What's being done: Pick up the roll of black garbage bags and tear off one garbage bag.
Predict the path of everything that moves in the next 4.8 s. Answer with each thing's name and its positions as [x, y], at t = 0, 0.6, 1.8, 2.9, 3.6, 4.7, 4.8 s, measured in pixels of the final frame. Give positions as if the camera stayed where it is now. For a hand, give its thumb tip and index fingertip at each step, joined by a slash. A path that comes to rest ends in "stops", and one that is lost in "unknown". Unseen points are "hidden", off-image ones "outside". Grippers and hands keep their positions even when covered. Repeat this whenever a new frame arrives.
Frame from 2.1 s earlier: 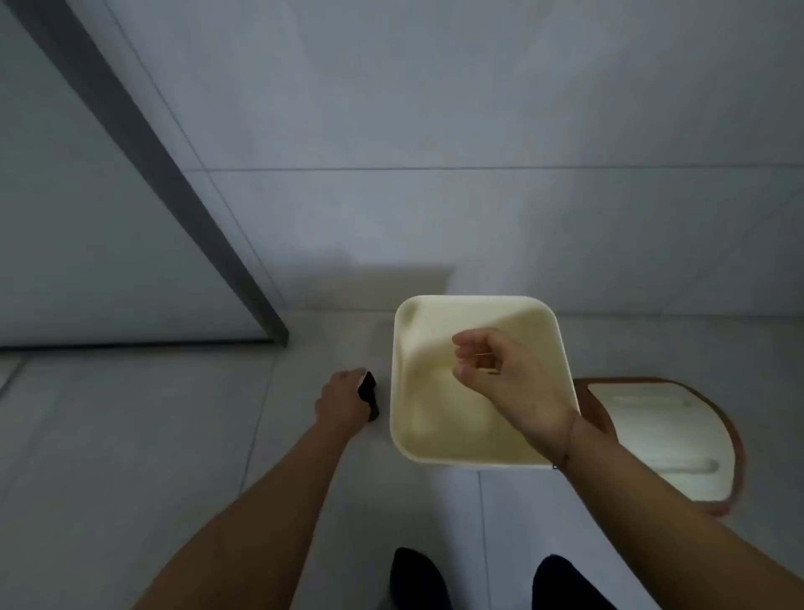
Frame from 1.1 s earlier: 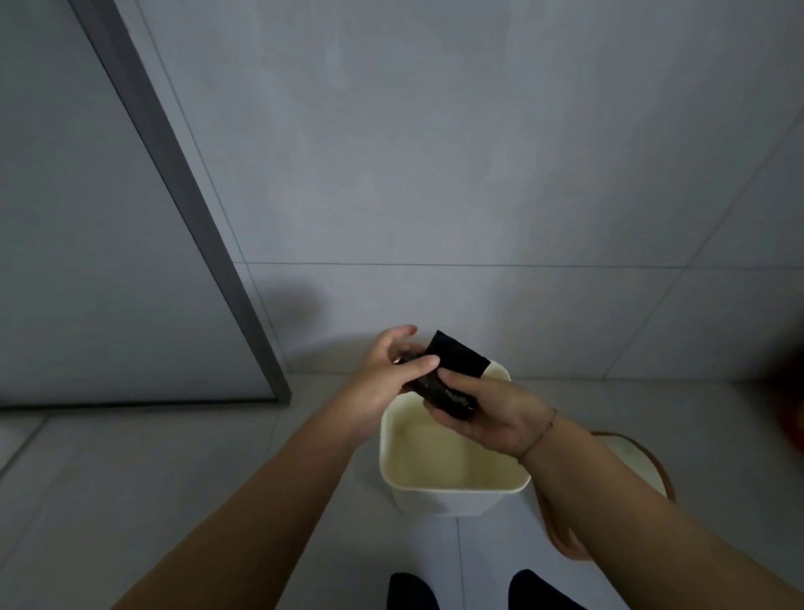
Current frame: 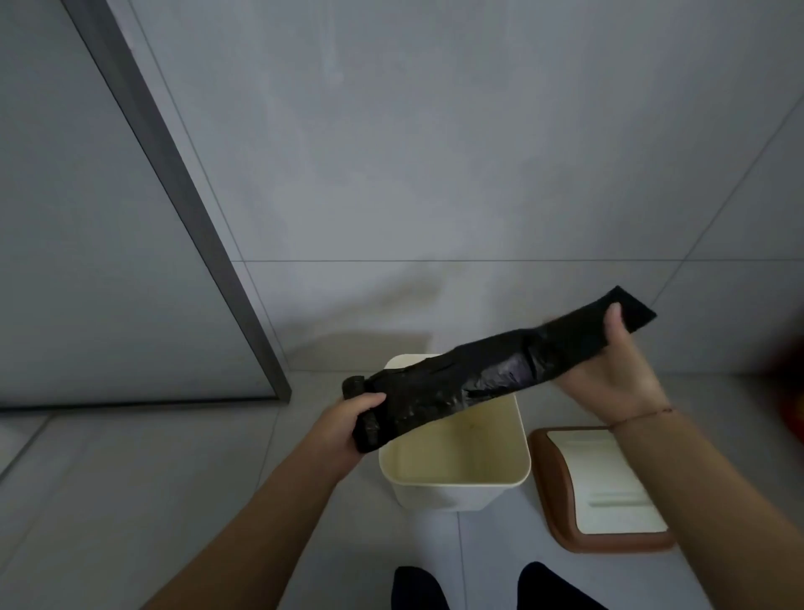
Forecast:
roll of black garbage bags: [361, 414] [383, 414] [412, 398] [397, 391] [407, 390] [332, 439] [337, 444]
black garbage bag: [515, 358] [481, 358] [502, 380] [475, 366] [488, 408] [489, 391] [466, 396]
left hand: [389, 397]/[396, 386] [412, 399]/[418, 390] [430, 381]/[434, 372] [429, 360]/[435, 359] [441, 355]/[445, 369] [322, 418]/[327, 425] [333, 423]/[329, 424]
right hand: [593, 304]/[546, 312] [529, 336]/[503, 331] [517, 363]/[486, 366] [507, 390]/[486, 414] [463, 359]/[473, 382] [482, 336]/[482, 358] [457, 344]/[460, 364]

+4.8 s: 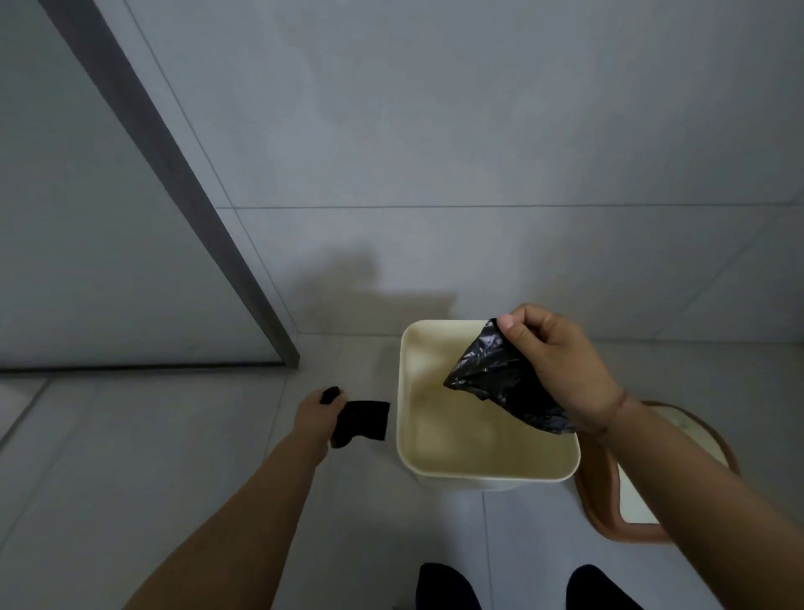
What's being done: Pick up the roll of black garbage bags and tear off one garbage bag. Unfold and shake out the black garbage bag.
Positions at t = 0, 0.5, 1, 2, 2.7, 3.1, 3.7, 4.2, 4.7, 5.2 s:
roll of black garbage bags: [348, 419] [356, 419] [363, 417] [365, 427] stops
black garbage bag: [507, 380] [472, 379] [473, 382] [466, 385] [492, 335] [584, 321] [546, 333] [555, 350] [553, 361] [570, 411]
left hand: [344, 397]/[339, 397] [360, 425]/[353, 410] [366, 418]/[356, 411] [360, 395]/[331, 400] [394, 299]/[419, 308] [568, 317]/[570, 324] [576, 199]/[558, 202] [565, 205]/[557, 224] [507, 184]/[520, 185] [559, 155]/[558, 187]
right hand: [497, 314]/[501, 340] [459, 327]/[463, 349] [458, 329]/[464, 351] [450, 338]/[457, 358] [481, 277]/[473, 284] [627, 69]/[629, 67] [528, 262]/[541, 237] [552, 231]/[538, 245] [559, 253]/[568, 261] [507, 261]/[541, 204]

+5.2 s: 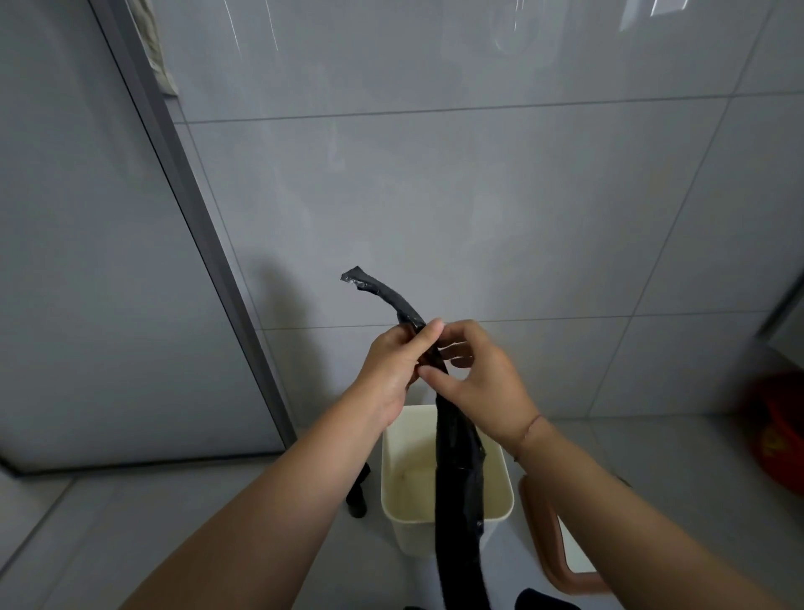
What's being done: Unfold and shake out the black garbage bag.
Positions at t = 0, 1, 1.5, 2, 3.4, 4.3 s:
black garbage bag: [456, 434] [477, 379] [451, 419] [454, 415] [446, 393] [482, 385]
left hand: [442, 321]/[446, 332] [422, 435]/[428, 434] [434, 379]/[437, 372] [450, 379]/[436, 376] [435, 316]/[427, 339] [468, 348]/[476, 329]
right hand: [422, 367]/[434, 343] [547, 296]/[514, 287] [451, 390]/[442, 383] [455, 369]/[452, 366] [459, 335]/[474, 361] [452, 311]/[460, 330]

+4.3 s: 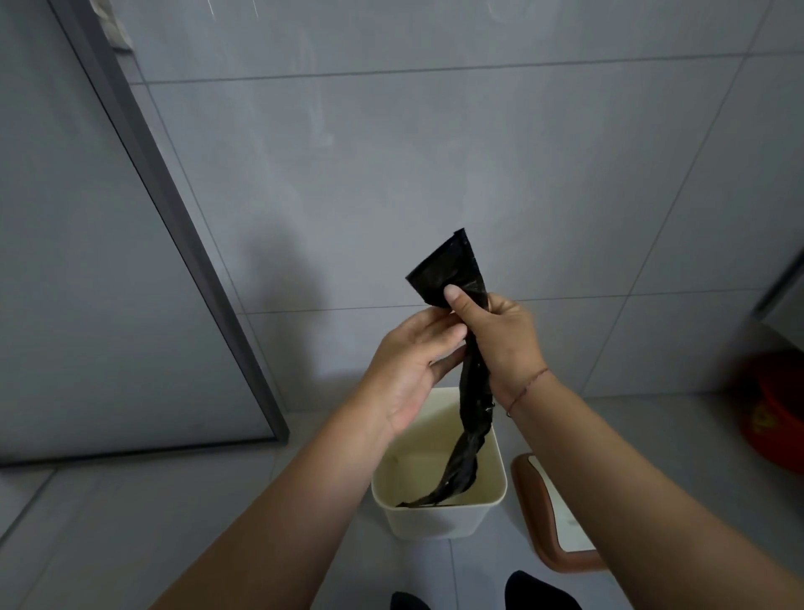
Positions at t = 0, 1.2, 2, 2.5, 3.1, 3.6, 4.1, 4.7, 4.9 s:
black garbage bag: [475, 371] [442, 366] [436, 325] [423, 348] [424, 362] [420, 368] [417, 368] [442, 437] [450, 465]
left hand: [460, 331]/[469, 311] [431, 321]/[440, 311] [375, 311]/[381, 316] [380, 318]/[393, 315] [374, 332]/[391, 327] [343, 350]/[362, 341] [304, 367]/[313, 347] [467, 395]/[422, 353] [467, 415]/[462, 407]
right hand: [443, 291]/[451, 312] [448, 323]/[437, 329] [498, 309]/[485, 314] [470, 307]/[457, 332] [498, 341]/[494, 327] [488, 334]/[473, 334] [524, 307]/[510, 317] [480, 280]/[489, 328] [498, 282]/[498, 325]

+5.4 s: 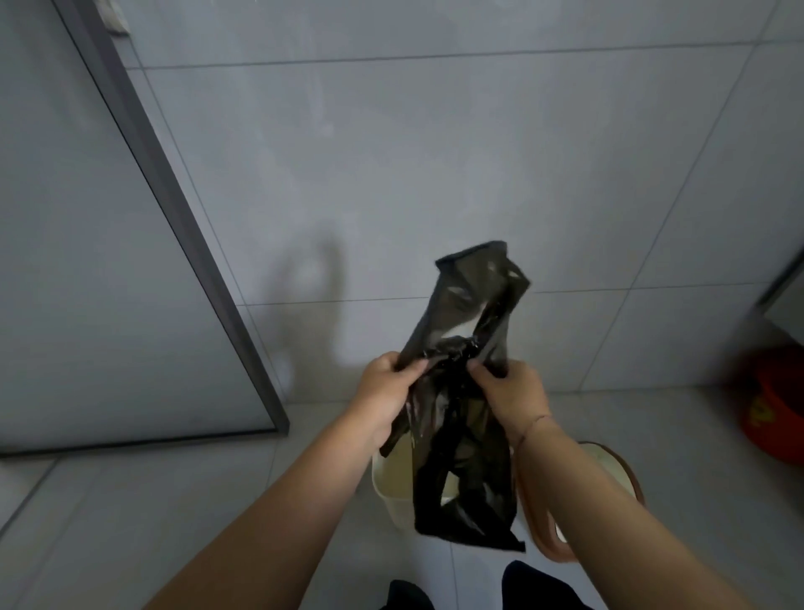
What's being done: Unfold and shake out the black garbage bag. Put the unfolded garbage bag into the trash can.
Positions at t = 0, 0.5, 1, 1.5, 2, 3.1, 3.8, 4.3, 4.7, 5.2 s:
black garbage bag: [460, 402] [443, 360] [456, 377] [432, 359] [443, 390] [458, 418] [418, 420] [421, 412] [452, 414] [440, 427]
left hand: [423, 359]/[424, 364] [318, 352]/[320, 354] [366, 389]/[377, 388] [325, 355]/[336, 354] [322, 380]/[327, 368] [409, 363]/[412, 366] [360, 382]/[382, 407] [359, 369]/[376, 397] [402, 396]/[367, 369] [385, 413]/[392, 382]
right hand: [466, 358]/[465, 369] [552, 335]/[544, 333] [575, 336]/[562, 334] [556, 348]/[550, 346] [538, 379]/[537, 373] [496, 383]/[501, 362] [473, 409]/[509, 404] [497, 380]/[498, 384] [509, 385]/[521, 363] [474, 425]/[468, 412]

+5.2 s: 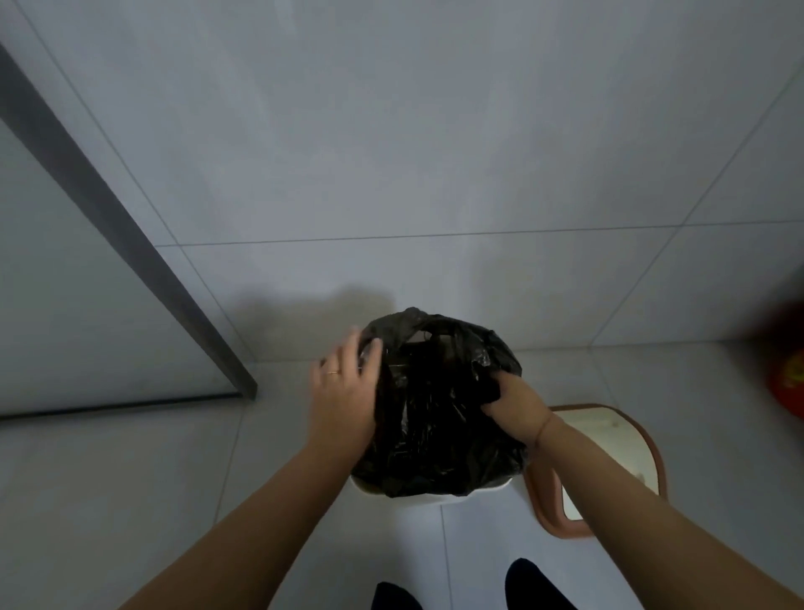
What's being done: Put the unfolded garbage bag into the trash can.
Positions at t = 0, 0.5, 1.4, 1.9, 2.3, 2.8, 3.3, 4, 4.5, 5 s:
black garbage bag: [435, 405] [429, 411] [431, 416] [423, 416] [438, 412] [425, 398] [429, 402] [423, 422] [423, 430] [422, 430]
left hand: [364, 389]/[373, 348] [427, 454]/[427, 420] [354, 422]/[354, 364] [352, 357]/[365, 367] [429, 431]/[413, 339] [347, 353]/[356, 353] [353, 355]/[354, 363] [346, 468]/[348, 481] [352, 490]/[359, 495] [382, 542]/[379, 469]
right hand: [478, 401]/[470, 384] [494, 400]/[479, 372] [508, 380]/[540, 340] [518, 357]/[498, 352] [499, 340]/[491, 330] [483, 339]/[476, 344] [473, 341]/[479, 352] [513, 443]/[513, 444] [520, 457]/[519, 445] [515, 494]/[468, 434]

